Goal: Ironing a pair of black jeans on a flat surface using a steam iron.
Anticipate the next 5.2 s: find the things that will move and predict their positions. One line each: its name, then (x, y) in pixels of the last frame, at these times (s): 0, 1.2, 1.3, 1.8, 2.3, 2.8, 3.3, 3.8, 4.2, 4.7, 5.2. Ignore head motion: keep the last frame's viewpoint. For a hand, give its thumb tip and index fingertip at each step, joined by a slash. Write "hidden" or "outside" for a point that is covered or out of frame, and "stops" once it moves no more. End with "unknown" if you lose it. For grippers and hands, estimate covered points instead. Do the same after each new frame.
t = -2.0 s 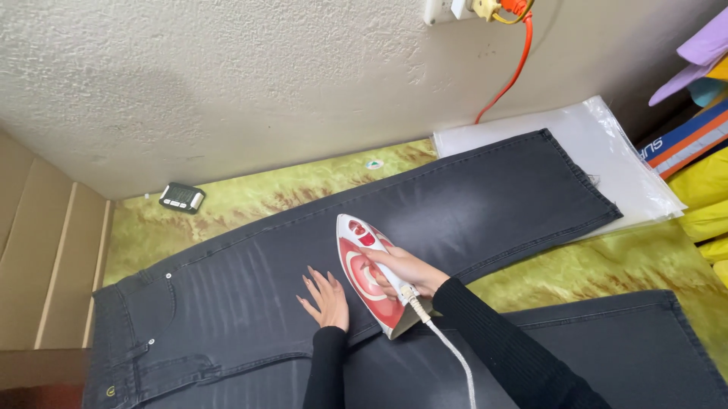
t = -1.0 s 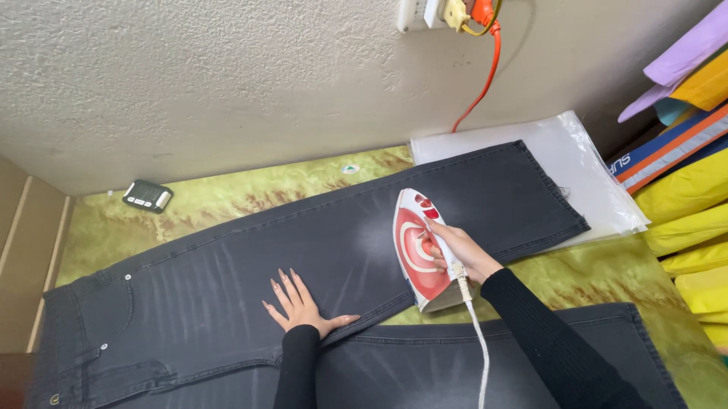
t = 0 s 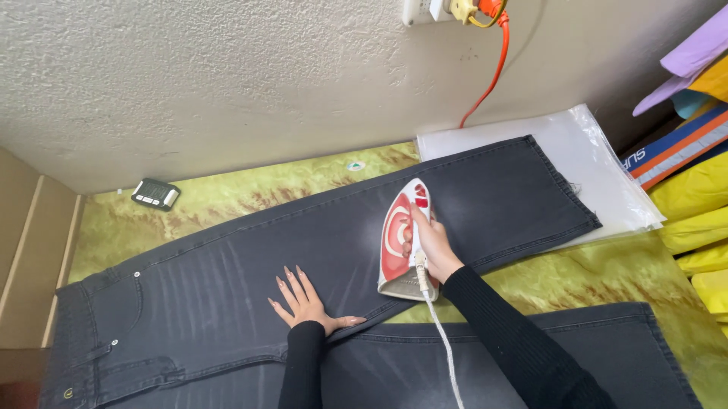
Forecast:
red and white steam iron: (408, 242) (406, 249) (425, 243) (378, 269) (270, 292) (269, 304) (346, 279) (427, 238) (440, 241) (492, 231) (504, 221)
left hand: (367, 321)/(296, 271) (323, 279)/(293, 272) (323, 279)/(293, 271) (260, 287)/(237, 275) (194, 317)/(177, 306) (199, 314)/(180, 302) (296, 281)/(275, 264) (376, 281)/(351, 255) (383, 283)/(354, 254) (403, 292)/(356, 252) (403, 294)/(355, 253)
right hand: (409, 206)/(410, 224) (399, 221)/(406, 242) (419, 213)/(422, 233) (371, 243)/(370, 257) (248, 273)/(269, 291) (249, 307)/(272, 312) (329, 261)/(350, 279) (421, 204)/(427, 227) (428, 212)/(439, 234) (493, 202)/(500, 219) (500, 187)/(499, 205)

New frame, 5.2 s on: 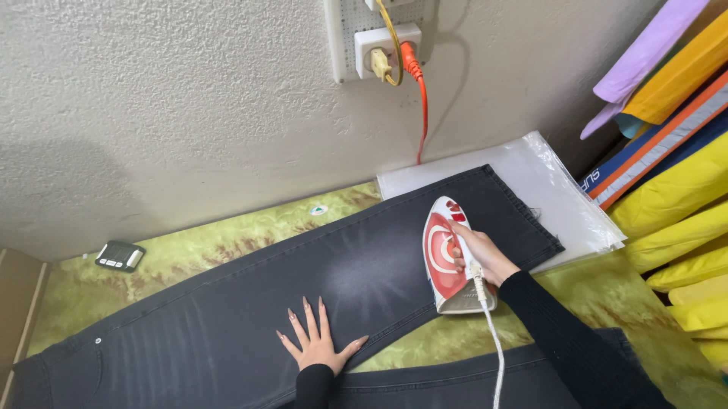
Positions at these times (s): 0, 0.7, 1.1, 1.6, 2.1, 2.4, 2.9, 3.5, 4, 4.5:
red and white steam iron: (456, 257) (427, 261) (462, 236) (482, 216) (460, 240) (451, 252) (492, 226) (465, 247) (456, 256) (486, 237)
right hand: (449, 223)/(451, 240) (416, 230)/(430, 250) (457, 201)/(463, 223) (490, 180)/(490, 198) (460, 203)/(459, 220) (449, 216)/(452, 237) (497, 190)/(498, 208) (468, 212)/(471, 228) (465, 219)/(455, 233) (499, 197)/(489, 211)

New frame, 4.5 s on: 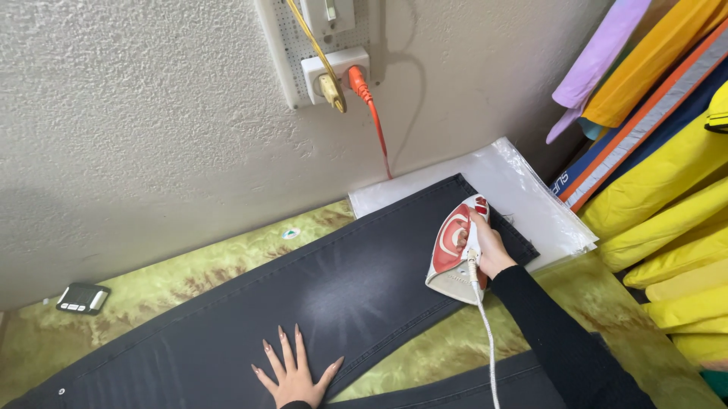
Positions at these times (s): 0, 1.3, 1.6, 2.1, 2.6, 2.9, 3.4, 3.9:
red and white steam iron: (458, 250) (465, 266) (467, 267) (427, 304) (468, 279) (472, 277) (404, 307) (427, 261)
left hand: (342, 360)/(295, 328) (340, 361)/(296, 325) (341, 360)/(296, 325) (343, 357)/(298, 324) (342, 359)/(302, 326) (341, 358)/(298, 326) (307, 343)/(280, 318) (298, 341)/(278, 317)
right hand: (468, 209)/(460, 223) (486, 226)/(480, 237) (482, 228)/(481, 247) (425, 266)/(420, 282) (484, 236)/(485, 250) (486, 233)/(479, 250) (391, 281)/(402, 303) (425, 231)/(430, 251)

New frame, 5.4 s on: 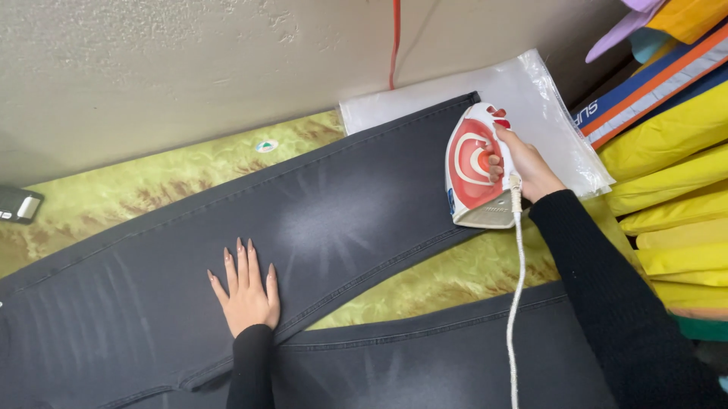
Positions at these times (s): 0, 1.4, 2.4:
red and white steam iron: (480, 166) (357, 227) (463, 158)
right hand: (493, 126)/(491, 149) (351, 199)/(367, 222) (481, 112)/(478, 136)

